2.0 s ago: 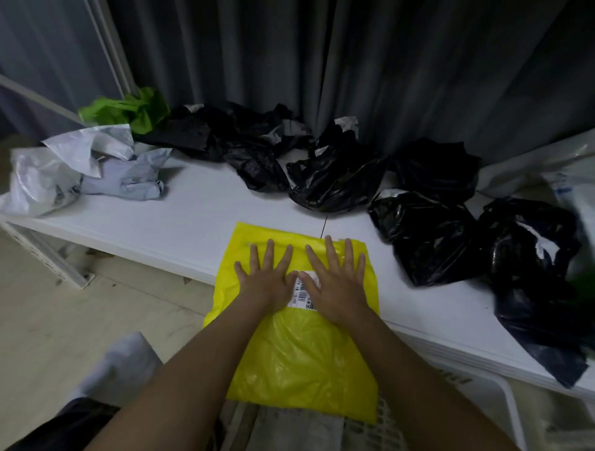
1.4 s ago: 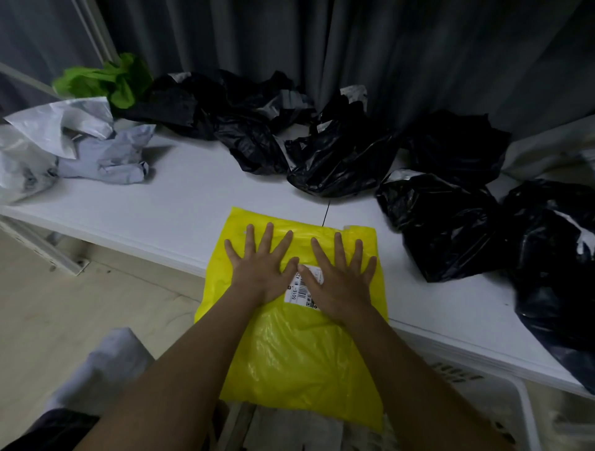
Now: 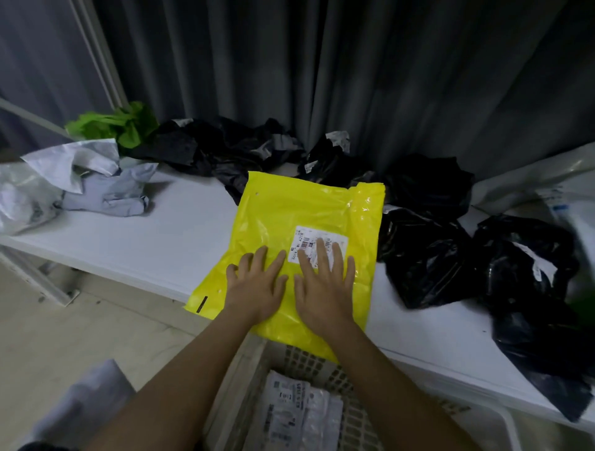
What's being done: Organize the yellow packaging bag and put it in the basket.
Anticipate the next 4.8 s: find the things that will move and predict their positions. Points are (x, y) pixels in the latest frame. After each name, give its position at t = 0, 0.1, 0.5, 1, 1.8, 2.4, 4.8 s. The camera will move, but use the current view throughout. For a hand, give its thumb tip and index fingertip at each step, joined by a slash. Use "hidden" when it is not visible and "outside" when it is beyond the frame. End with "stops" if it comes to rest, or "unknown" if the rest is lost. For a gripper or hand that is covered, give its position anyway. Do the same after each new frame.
yellow packaging bag: (297, 260) (297, 260) (297, 260) (296, 262) (294, 320) (290, 321) outside
left hand: (287, 278)/(282, 260) (283, 277)/(279, 258) (285, 276)/(280, 245) (284, 275)/(279, 247) (293, 281)/(286, 245) (291, 280)/(285, 249) outside/(323, 450)
right hand: (297, 277)/(302, 256) (288, 285)/(299, 262) (285, 289)/(300, 256) (284, 288)/(300, 259) (289, 281)/(302, 251) (293, 281)/(302, 254) outside

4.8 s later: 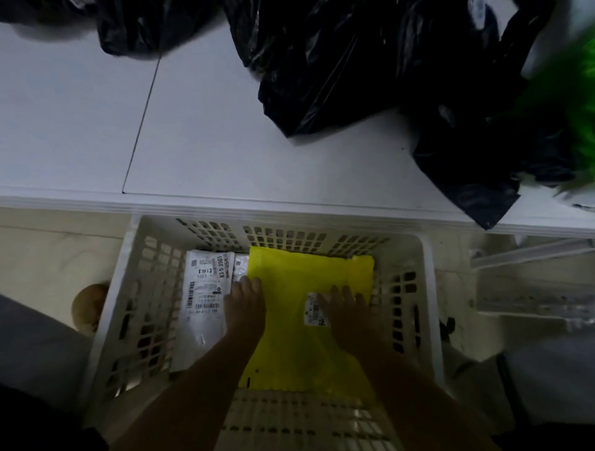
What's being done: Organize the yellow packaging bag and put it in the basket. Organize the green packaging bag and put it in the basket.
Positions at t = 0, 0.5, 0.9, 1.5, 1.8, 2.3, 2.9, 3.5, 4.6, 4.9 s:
yellow packaging bag: (307, 324) (306, 321) (305, 264) stops
bright green packaging bag: (567, 102) (567, 102) (567, 102) (567, 102) (592, 85) outside outside outside (175, 96) (173, 94)
left hand: (267, 331)/(253, 305) (275, 294)/(274, 282) (270, 259)/(262, 254) (465, 92)/(441, 104) (544, 57)/(518, 68) outside unknown
right hand: (336, 349)/(337, 332) (322, 300)/(317, 277) (318, 260)/(315, 247) (586, 111)/outside (572, 107)/outside outside unknown

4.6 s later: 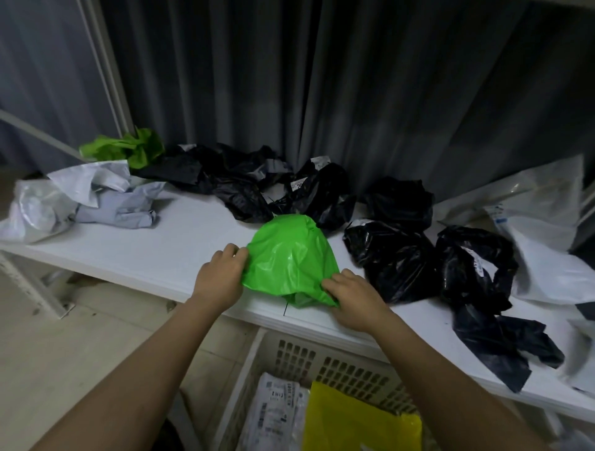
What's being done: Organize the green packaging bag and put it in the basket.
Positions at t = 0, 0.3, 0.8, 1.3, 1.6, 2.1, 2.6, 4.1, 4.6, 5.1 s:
bright green packaging bag: (290, 260) (290, 259) (282, 273) (288, 281) (283, 287) (285, 287) (287, 288) stops
left hand: (229, 275)/(240, 254) (222, 280)/(234, 265) (259, 238)/(258, 223) (285, 247)/(280, 226) (281, 255)/(274, 229) (279, 258)/(273, 234) (280, 267)/(280, 242) (285, 274)/(281, 250) stops
right hand: (330, 303)/(327, 293) (328, 244)/(328, 251) (313, 268)/(313, 260) (315, 242)/(308, 252) (305, 254)/(305, 248) (285, 276)/(285, 253) (285, 272)/(285, 249) (287, 279)/(292, 257) (287, 280)/(292, 259) (286, 281)/(291, 264)

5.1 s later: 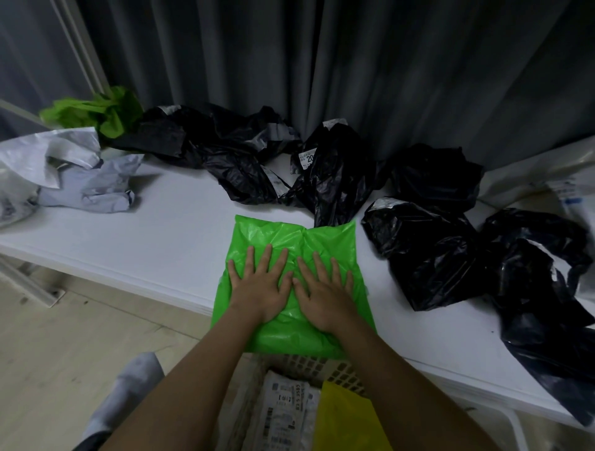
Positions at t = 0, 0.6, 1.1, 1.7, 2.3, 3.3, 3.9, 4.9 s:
bright green packaging bag: (294, 286) (285, 302) (283, 247) (282, 295) stops
left hand: (291, 271)/(286, 245) (270, 263)/(259, 232) (196, 162)/(204, 143) (224, 327)/(229, 306) (238, 361)/(233, 325) (273, 263)/(274, 232) (270, 262)/(265, 234) (269, 261)/(262, 238)
right hand: (293, 279)/(299, 256) (327, 251)/(324, 248) (355, 183)/(354, 180) (336, 369)/(334, 318) (350, 387)/(341, 369) (274, 277)/(290, 236) (273, 279)/(290, 241) (273, 279)/(291, 245)

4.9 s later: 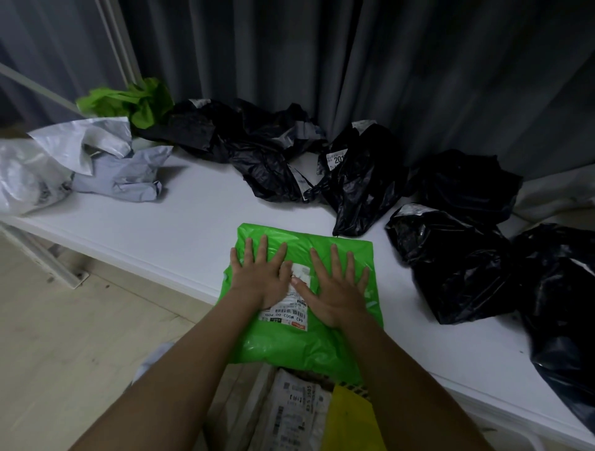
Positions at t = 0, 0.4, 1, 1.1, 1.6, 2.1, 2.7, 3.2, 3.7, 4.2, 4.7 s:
bright green packaging bag: (302, 300) (297, 301) (294, 278) (294, 279) (299, 289) (302, 308) (305, 303) (305, 304) (310, 284) (310, 284) (312, 335)
left hand: (291, 260)/(285, 237) (295, 292)/(290, 259) (287, 279)/(286, 246) (285, 280)/(286, 247) (296, 276)/(287, 256) (314, 269)/(310, 231) (313, 271)/(310, 240) (311, 272)/(306, 243) (305, 280)/(300, 249) (296, 291)/(296, 257) (254, 288)/(222, 266)
right hand: (294, 279)/(313, 246) (300, 270)/(315, 242) (286, 295)/(303, 257) (286, 295)/(303, 257) (293, 308)/(305, 268) (317, 267)/(328, 239) (313, 270)/(323, 244) (314, 269)/(323, 244) (297, 304)/(307, 270) (303, 301)/(315, 266) (380, 340)/(382, 307)

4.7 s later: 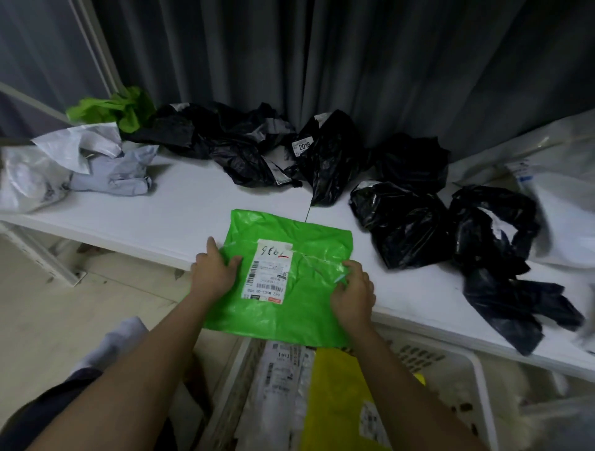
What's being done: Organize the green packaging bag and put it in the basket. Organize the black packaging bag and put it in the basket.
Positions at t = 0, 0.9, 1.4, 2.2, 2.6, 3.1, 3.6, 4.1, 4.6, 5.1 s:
bright green packaging bag: (284, 279) outside (355, 381) stops
small gray-black packaging bag: (516, 309) (516, 309) (516, 309) (499, 292) (407, 264) (326, 221) (295, 201) (289, 238) (287, 238) (304, 225)
left hand: (238, 255)/(210, 241) (331, 426)/(309, 370) (387, 346)/(388, 345) (510, 288)/(474, 275) (416, 258)/(383, 227) (289, 212)/(290, 191) (262, 204)/(267, 189) (258, 242)/(264, 221) (251, 240)/(264, 225) (245, 197)/(260, 204)
right hand: (343, 287)/(344, 263) outside/(428, 428) (486, 356)/(479, 342) (580, 306)/(588, 314) (452, 269)/(449, 278) (361, 234)/(363, 225) (323, 224)/(342, 195) (308, 241)/(326, 206) (305, 223)/(308, 227) (324, 251)/(321, 247)

